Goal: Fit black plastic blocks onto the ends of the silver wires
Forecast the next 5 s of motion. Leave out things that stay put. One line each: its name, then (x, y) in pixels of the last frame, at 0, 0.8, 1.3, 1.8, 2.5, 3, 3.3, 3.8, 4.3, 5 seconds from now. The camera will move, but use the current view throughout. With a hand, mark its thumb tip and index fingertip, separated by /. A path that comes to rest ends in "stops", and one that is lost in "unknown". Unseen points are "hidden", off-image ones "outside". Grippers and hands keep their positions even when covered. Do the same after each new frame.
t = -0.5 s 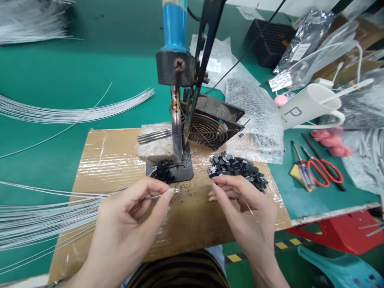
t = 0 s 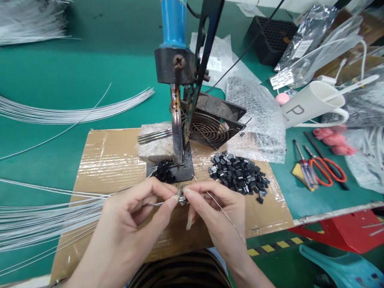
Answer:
thin silver wire strands: (73, 192) (76, 190) (77, 185) (74, 180) (69, 174) (69, 174) (66, 174) (65, 174) stops
small black plastic block: (185, 197) (186, 194) (184, 184) (181, 175) (181, 169) stops
piece of solder wire: (222, 210) (221, 213) (225, 222) (217, 211) (220, 205) (221, 207) (222, 208) (221, 210) (219, 214) (218, 214)
left hand: (178, 202)/(179, 209) (177, 196)/(182, 202) (177, 185)/(179, 190) (175, 177)/(176, 182) (175, 171)/(174, 176) (173, 170)/(172, 177) (173, 171)/(174, 176) (171, 171)/(173, 176) (174, 172)/(175, 177) (174, 173)/(174, 177)
right hand: (183, 191)/(185, 195) (196, 185)/(183, 187) (207, 191)/(206, 206) (194, 189)/(201, 200) (195, 180)/(200, 193) (195, 181)/(200, 194) (196, 181)/(200, 195) (194, 183)/(197, 195) (193, 185)/(197, 196) (191, 186)/(197, 197)

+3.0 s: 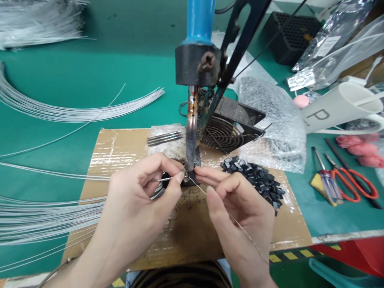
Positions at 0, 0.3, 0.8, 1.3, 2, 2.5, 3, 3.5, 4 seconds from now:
thin silver wire strands: (79, 177) (77, 177) (76, 177) (74, 177) stops
piece of solder wire: (236, 222) (238, 223) (236, 225) (233, 229) (233, 230) (232, 230) (232, 230) (230, 231) (228, 232)
right hand: (206, 189)/(212, 205) (207, 189)/(213, 206) (205, 191)/(209, 206) (204, 194)/(209, 207) (202, 194)/(210, 208) (202, 194)/(207, 206) (201, 195)/(207, 207) (201, 195)/(204, 207) (199, 197)/(203, 206)

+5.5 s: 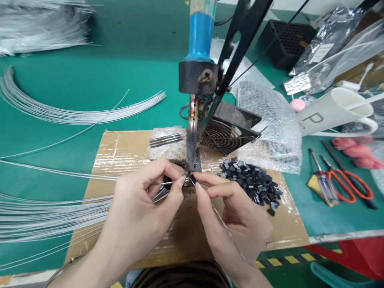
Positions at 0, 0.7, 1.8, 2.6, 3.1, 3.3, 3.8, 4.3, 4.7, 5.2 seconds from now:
thin silver wire strands: (82, 176) (83, 176) hidden (53, 180) stops
piece of solder wire: (223, 224) (224, 225) (286, 213) (285, 210) (285, 210) (285, 214) (287, 219) (232, 222) (226, 229) (220, 238)
thin silver wire strands: hidden hidden hidden hidden (48, 110) (26, 112) outside (51, 181) (10, 204) (73, 189)
left hand: (183, 181)/(186, 189) (182, 181)/(185, 187) (125, 145)/(124, 145) (151, 104)/(144, 95) (138, 100)/(139, 105) (135, 109)/(136, 114) (104, 138)/(106, 147) (155, 212)/(161, 215) (159, 217)/(170, 223) (173, 215)/(166, 228)
right hand: (199, 195)/(200, 200) (198, 193)/(200, 200) (270, 186)/(271, 194) (275, 182)/(274, 193) (273, 194)/(271, 193) (269, 185)/(268, 196) (287, 200)/(274, 201) (202, 245)/(196, 205) (246, 238)/(213, 211) (192, 213)/(185, 232)

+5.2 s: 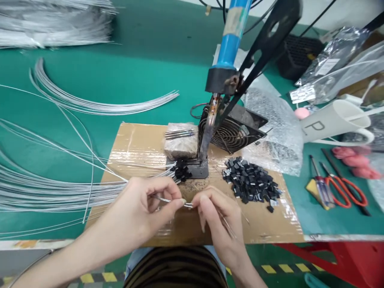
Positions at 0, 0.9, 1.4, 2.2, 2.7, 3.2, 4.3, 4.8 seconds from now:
piece of solder wire: (224, 220) (232, 205) (223, 206) (225, 204) (223, 203) (228, 201) stops
thin silver wire strands: (102, 166) (104, 168) (107, 167) (107, 166) (108, 167) (109, 168) stops
left hand: (183, 198)/(175, 210) (187, 191)/(181, 203) (187, 194)/(183, 204) (191, 193)/(187, 206) (186, 191)/(185, 201) (186, 192)/(185, 200) (188, 193)/(186, 201) (189, 190)/(188, 199)
right hand: (200, 197)/(193, 214) (214, 185)/(204, 194) (197, 192)/(191, 191) (199, 192)/(196, 202) (201, 188)/(195, 193) (201, 188)/(196, 199) (201, 189)/(198, 198) (203, 188)/(198, 195)

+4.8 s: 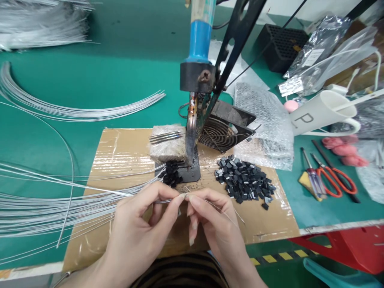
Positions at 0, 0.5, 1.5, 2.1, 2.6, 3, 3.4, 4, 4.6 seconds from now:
piece of solder wire: (220, 210) (217, 217) (244, 212) (241, 205) (229, 217) (232, 211) (232, 211) (229, 215) (226, 219)
thin silver wire strands: (84, 187) (86, 189) (84, 192) (84, 193) (83, 196) (88, 194) (89, 193) (90, 189) (92, 182)
small black plastic block: hidden hidden (216, 180) (212, 189) (203, 190) (194, 198) (193, 199) (194, 195) (192, 184)
left hand: (178, 198)/(178, 208) (182, 197)/(181, 207) (180, 196)/(179, 202) (180, 196)/(178, 203) (179, 197)/(177, 202) (184, 198)/(185, 205) (186, 198)/(187, 205) (183, 195)/(184, 202) (185, 186)/(184, 191)
right hand: (192, 196)/(187, 203) (192, 198)/(187, 203) (225, 183)/(219, 178) (216, 193)/(215, 192) (207, 192)/(202, 190) (195, 197)/(192, 194) (194, 198)/(190, 196) (217, 194)/(198, 179) (210, 195)/(212, 209)

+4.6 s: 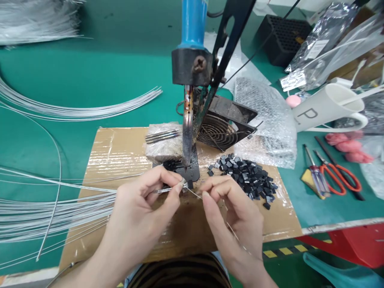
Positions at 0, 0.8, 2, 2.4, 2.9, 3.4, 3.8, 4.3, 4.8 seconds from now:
piece of solder wire: (226, 222) (230, 211) (230, 211) (231, 215) (229, 216) (229, 217) (228, 216) (228, 217) (224, 219)
thin silver wire strands: (80, 187) (81, 177) (77, 176) (78, 177) (75, 176) (76, 177) (75, 177) stops
small black plastic block: (190, 185) (188, 171) stops
left hand: (182, 187)/(181, 193) (181, 173)/(180, 177) (177, 173)/(179, 178) (177, 172)/(179, 178) (177, 174)/(179, 179) (178, 173)/(179, 180) stops
right hand: (209, 197)/(211, 211) (203, 184)/(209, 199) (204, 181)/(210, 198) (203, 184)/(208, 200) (202, 184)/(207, 199) (201, 184)/(207, 200) (201, 184)/(207, 199) (201, 184)/(205, 199) (199, 187)/(204, 200)

